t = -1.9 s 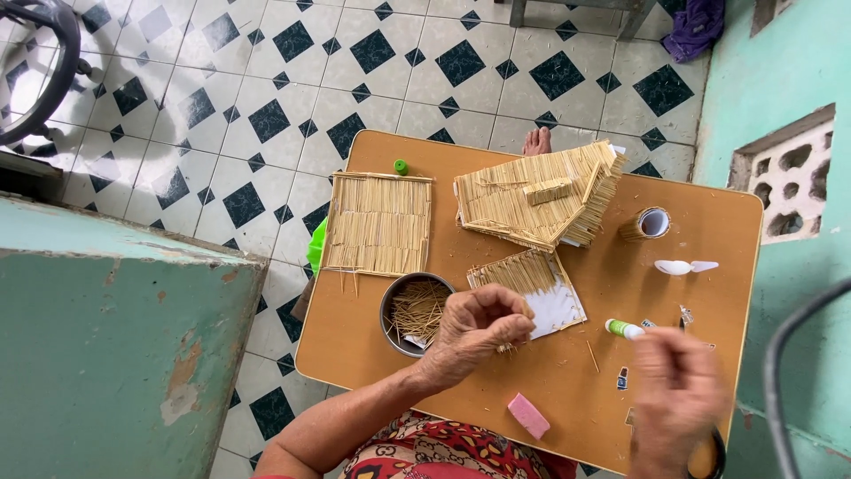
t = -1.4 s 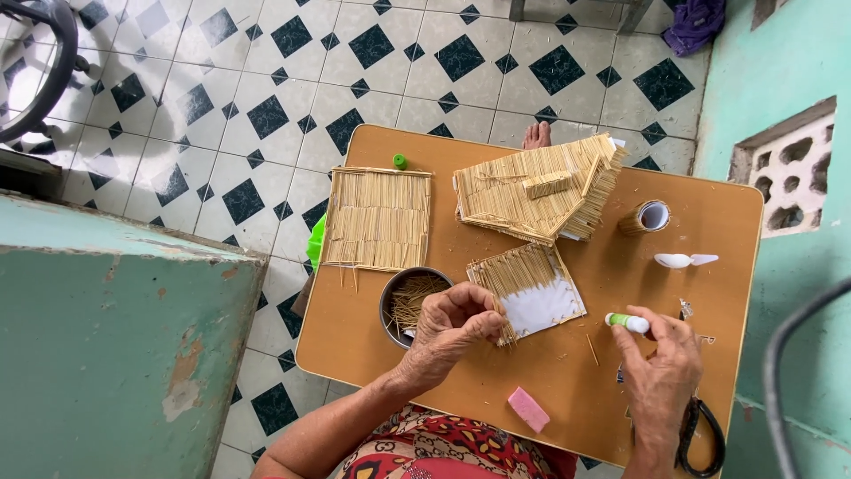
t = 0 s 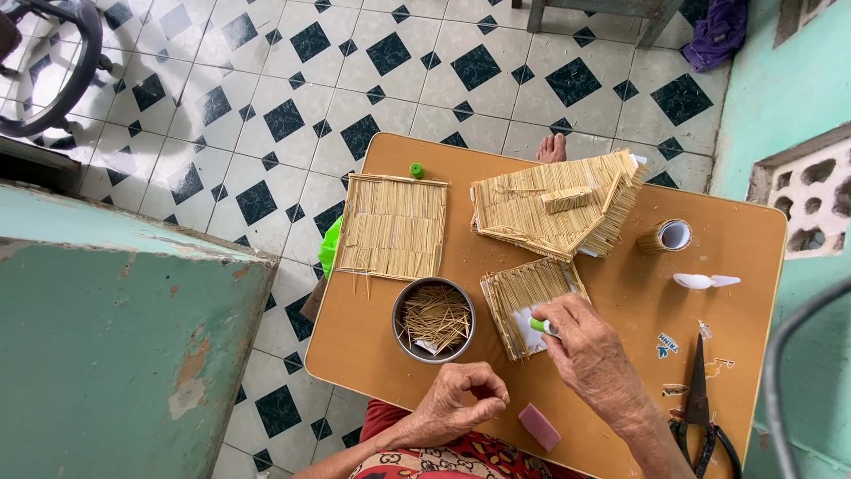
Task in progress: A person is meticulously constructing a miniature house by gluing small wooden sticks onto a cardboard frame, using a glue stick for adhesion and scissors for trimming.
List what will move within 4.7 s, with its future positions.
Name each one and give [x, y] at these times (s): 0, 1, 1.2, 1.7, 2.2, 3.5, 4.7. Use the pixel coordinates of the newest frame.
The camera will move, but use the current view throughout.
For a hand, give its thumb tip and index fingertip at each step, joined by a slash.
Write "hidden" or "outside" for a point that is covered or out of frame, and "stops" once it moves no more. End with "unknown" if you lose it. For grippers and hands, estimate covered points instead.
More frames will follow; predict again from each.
green and white glue stick: [544, 326] [531, 333] [533, 336] [536, 337] [536, 333] [537, 348] [533, 328]
right hand: [545, 338]/[534, 316] [534, 343]/[518, 324] [539, 344]/[521, 326] [543, 348]/[524, 328] [543, 342]/[524, 325] [545, 352]/[529, 345] [538, 336]/[523, 323]

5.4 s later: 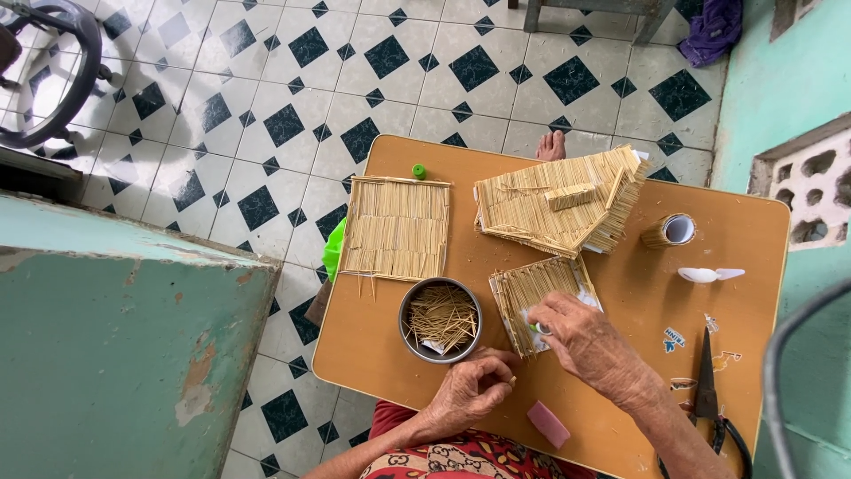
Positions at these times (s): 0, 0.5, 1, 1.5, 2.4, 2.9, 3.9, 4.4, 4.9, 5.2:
green and white glue stick: [541, 327] [552, 339] [544, 331] [546, 333] [554, 334] [567, 327] [677, 340] [644, 317] stops
small bunch of wooden sticks: [513, 381] [513, 382] [514, 381] [513, 381] [511, 381] [511, 381] hidden hidden [531, 393] [524, 392]
left hand: [508, 386]/[509, 387] [509, 387]/[510, 388] [507, 387]/[509, 387] [508, 387]/[510, 387] [505, 387]/[508, 387] [504, 386]/[507, 387] [509, 387]/[513, 389] [511, 391]/[513, 393] [529, 392]/[529, 395] [526, 384]/[525, 386]
right hand: [548, 338]/[531, 324] [561, 349]/[543, 338] [555, 341]/[532, 327] [554, 340]/[537, 329] [563, 343]/[549, 326] [568, 328]/[583, 325] [657, 358]/[679, 345] [628, 316]/[648, 310] [615, 368]/[617, 370] [530, 398]/[532, 402]

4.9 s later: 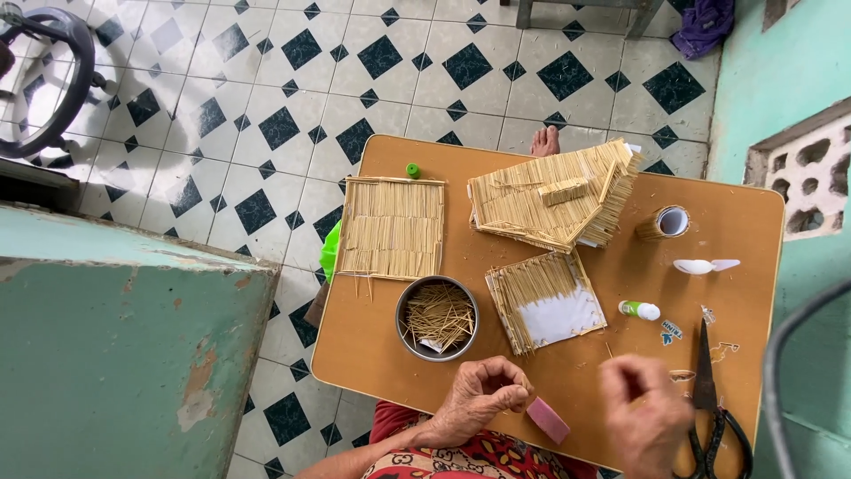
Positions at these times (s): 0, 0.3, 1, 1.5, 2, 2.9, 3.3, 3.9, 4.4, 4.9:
small bunch of wooden sticks: [529, 390] [522, 389] [524, 378] [523, 377] [517, 378] stops
thin wooden stick: hidden hidden hidden hidden [538, 376] [556, 313] [538, 305] [526, 312] stops
left hand: [527, 389]/[527, 392] [524, 381]/[523, 383] [526, 383]/[522, 385] [526, 384]/[522, 386] [521, 379]/[519, 380] [514, 380]/[510, 383] stops
right hand: [612, 363]/[614, 365] [529, 395]/[530, 399] [529, 395]/[530, 406] [531, 405]/[533, 413] [545, 399]/[546, 401] [557, 328]/[553, 326] [535, 312]/[537, 317] [527, 309]/[539, 322] stops

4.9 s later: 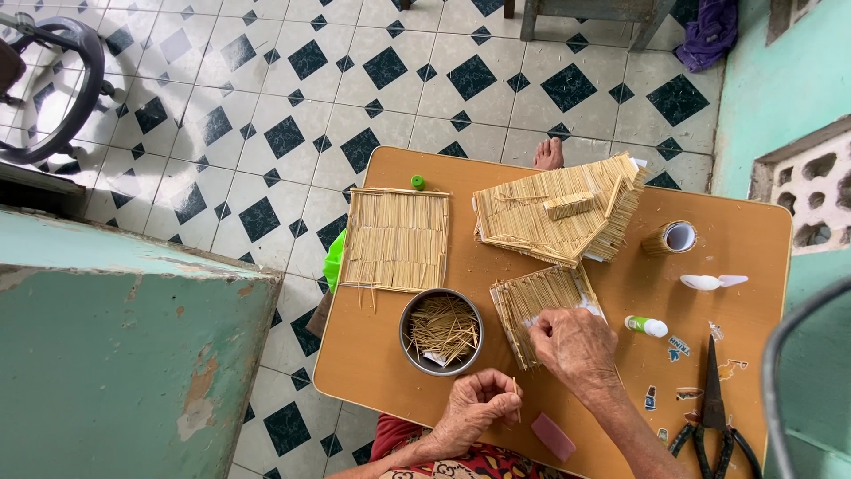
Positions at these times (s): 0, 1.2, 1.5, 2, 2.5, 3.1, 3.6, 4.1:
thin wooden stick: [529, 327] [529, 328] [527, 328] [528, 328] [529, 330] [534, 344] stops
right hand: [532, 323]/[541, 339] [534, 328]/[540, 339] [533, 330]/[539, 336] [537, 331]/[542, 339] [537, 331]/[543, 343] [542, 328]/[531, 335] [543, 339]/[529, 336] [546, 341]/[542, 343]

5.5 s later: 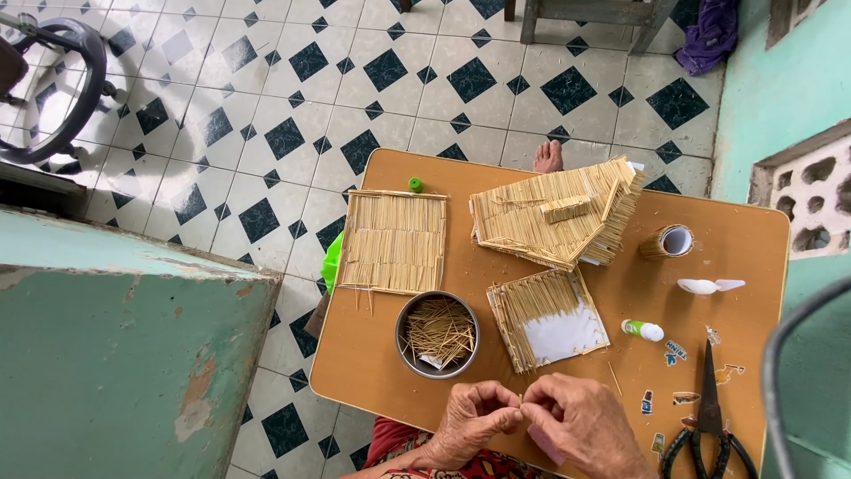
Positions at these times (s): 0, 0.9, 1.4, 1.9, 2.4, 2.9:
thin wooden stick: [523, 400] [530, 323] [525, 323] [525, 323] [526, 322] [525, 330]
left hand: [524, 412]/[520, 413] [515, 399]/[511, 397] stops
right hand: [525, 412]/[530, 407] [533, 325]/[536, 325] [529, 320]/[533, 329] [528, 320]/[533, 328] [529, 319]/[533, 325] [530, 328]/[530, 333]

